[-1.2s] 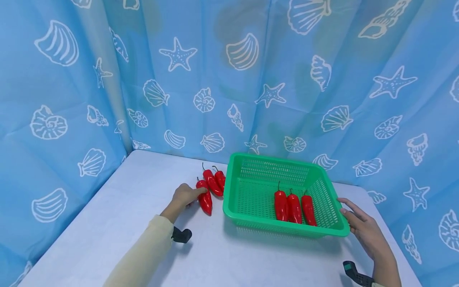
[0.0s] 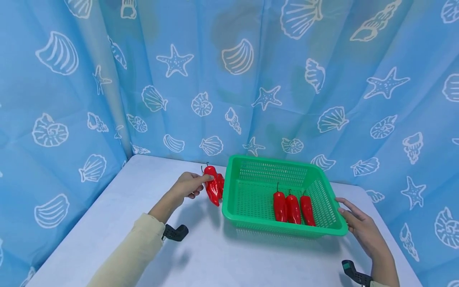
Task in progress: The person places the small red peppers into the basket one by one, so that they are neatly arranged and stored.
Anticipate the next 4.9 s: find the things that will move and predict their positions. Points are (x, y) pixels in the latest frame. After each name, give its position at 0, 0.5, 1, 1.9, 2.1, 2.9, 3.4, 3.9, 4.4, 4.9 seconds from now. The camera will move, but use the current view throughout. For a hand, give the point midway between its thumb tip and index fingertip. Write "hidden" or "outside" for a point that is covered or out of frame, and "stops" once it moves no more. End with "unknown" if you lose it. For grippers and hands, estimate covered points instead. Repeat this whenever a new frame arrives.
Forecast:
small red pepper: (212, 186) (225, 184) (238, 184) (255, 186) (259, 187) (269, 193) (269, 204) (267, 208) stops
left hand: (213, 181) (224, 178) (237, 178) (255, 180) (258, 181) (268, 186) (270, 195) (268, 200) (263, 185) (252, 168)

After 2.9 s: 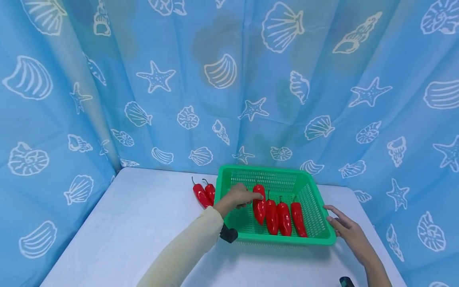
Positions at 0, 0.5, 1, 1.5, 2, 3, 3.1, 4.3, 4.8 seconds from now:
small red pepper: (260, 203) (260, 213) (258, 217) stops
left hand: (258, 197) (261, 205) (259, 209) (253, 196) (241, 180) (209, 178) (207, 179) (198, 189) (201, 192)

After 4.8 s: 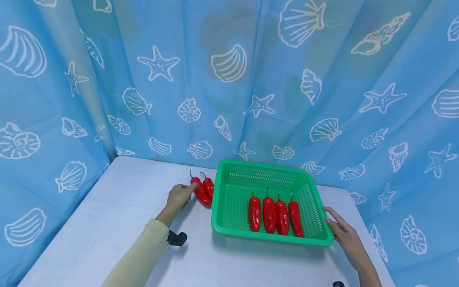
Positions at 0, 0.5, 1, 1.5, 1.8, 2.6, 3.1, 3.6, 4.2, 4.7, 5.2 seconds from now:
small red pepper: (201, 192) (201, 194) (202, 194) (202, 193) (203, 192) (202, 191) (203, 187) (210, 189) (227, 196) (238, 196) (249, 200)
left hand: (198, 187) (200, 190) (201, 192) (201, 191) (203, 192) (202, 189) (201, 186) (209, 185) (223, 191) (236, 191) (245, 195)

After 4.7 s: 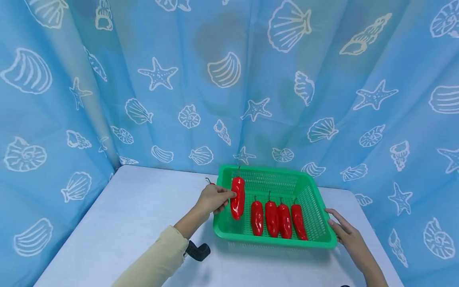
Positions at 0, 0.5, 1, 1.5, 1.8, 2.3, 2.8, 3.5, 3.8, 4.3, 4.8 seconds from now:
small red pepper: (237, 198) (248, 202) (250, 204) (249, 208) (249, 209) (248, 214) (246, 217) stops
left hand: (237, 194) (246, 199) (249, 201) (249, 203) (249, 203) (248, 208) (249, 211) (248, 193) (232, 177) (211, 179) (211, 188)

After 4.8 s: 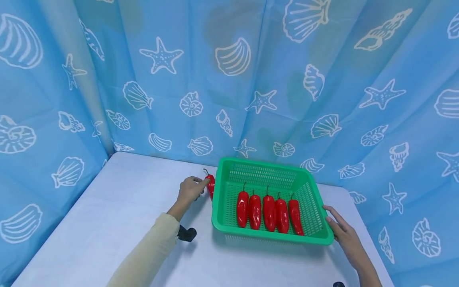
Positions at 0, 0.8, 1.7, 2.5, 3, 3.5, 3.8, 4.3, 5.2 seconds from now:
small red pepper: (211, 186) (211, 187) (210, 190) (203, 193) (200, 193) (198, 194) (197, 193) (200, 191) (213, 190)
left hand: (209, 180) (213, 187) (213, 188) (204, 190) (201, 188) (199, 187) (199, 186) (200, 185) (213, 184)

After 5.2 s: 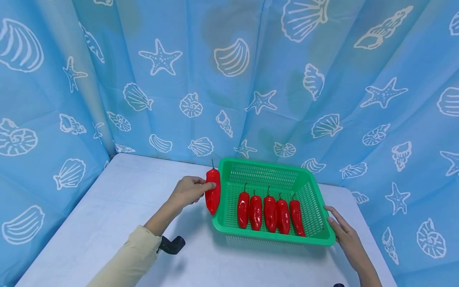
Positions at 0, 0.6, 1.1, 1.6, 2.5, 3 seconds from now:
small red pepper: (213, 191) (221, 192) (225, 194) (228, 197) (234, 202) (233, 204)
left hand: (214, 185) (221, 185) (226, 188) (229, 192) (239, 195) (241, 199)

